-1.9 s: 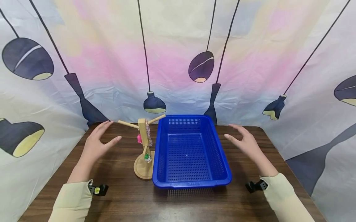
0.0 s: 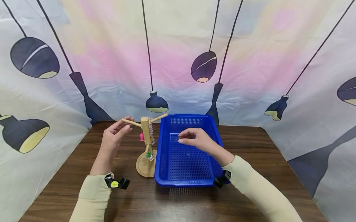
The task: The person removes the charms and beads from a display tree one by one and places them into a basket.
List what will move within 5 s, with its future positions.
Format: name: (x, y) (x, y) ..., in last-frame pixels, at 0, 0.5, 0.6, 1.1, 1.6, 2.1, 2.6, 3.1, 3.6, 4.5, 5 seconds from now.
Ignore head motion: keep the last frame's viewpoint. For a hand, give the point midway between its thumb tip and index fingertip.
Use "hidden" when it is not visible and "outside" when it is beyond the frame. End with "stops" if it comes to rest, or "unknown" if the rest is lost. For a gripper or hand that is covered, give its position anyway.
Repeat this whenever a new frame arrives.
right hand: (174, 139) (163, 141) (162, 141) (155, 142) (151, 142) (148, 146) stops

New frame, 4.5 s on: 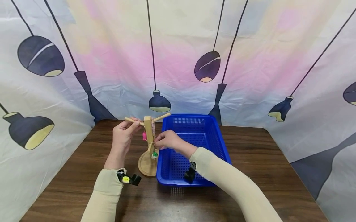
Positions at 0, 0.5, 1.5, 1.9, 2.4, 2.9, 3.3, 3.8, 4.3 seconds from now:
green and white keychain charm: (155, 155) (155, 155) (153, 157) (153, 159) (152, 159) stops
right hand: (150, 145) (150, 147) (149, 149) (149, 150) (148, 151) (148, 152) (148, 152) (147, 153) (150, 151)

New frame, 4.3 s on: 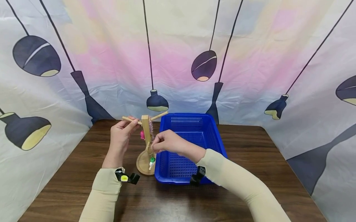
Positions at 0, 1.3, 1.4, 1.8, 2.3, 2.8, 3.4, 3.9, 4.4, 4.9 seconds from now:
green and white keychain charm: (152, 160) (169, 152) (169, 152) (169, 153) (170, 154) (174, 152) (176, 152) (177, 151) (177, 150) (178, 147)
right hand: (148, 150) (163, 143) (164, 143) (165, 143) (166, 145) (169, 144) (173, 144) (176, 142) (177, 141) (181, 141)

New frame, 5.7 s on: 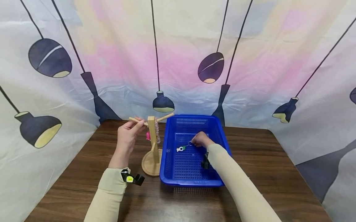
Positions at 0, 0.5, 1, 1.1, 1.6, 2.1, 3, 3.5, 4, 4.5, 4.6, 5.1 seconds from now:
right hand: (187, 143) (188, 144) (188, 144) (188, 144) (188, 144) (187, 137) (179, 122) (171, 115) (168, 113) (167, 114) stops

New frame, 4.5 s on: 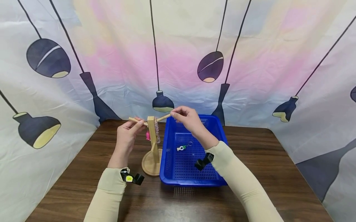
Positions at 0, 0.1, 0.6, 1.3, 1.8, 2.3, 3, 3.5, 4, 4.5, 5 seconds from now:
left hand: (138, 121) (137, 120) (137, 119) (141, 116) (146, 115) (150, 116) (134, 116) (133, 132) (142, 137) stops
right hand: (167, 113) (167, 114) (166, 116) (163, 124) (157, 129) (148, 134) stops

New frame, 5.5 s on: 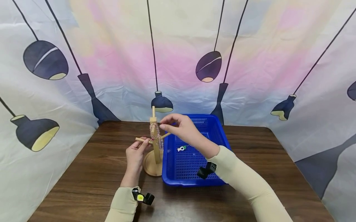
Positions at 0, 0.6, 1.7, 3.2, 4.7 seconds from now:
right hand: (155, 125) (154, 126) (151, 126) (150, 130) (149, 134)

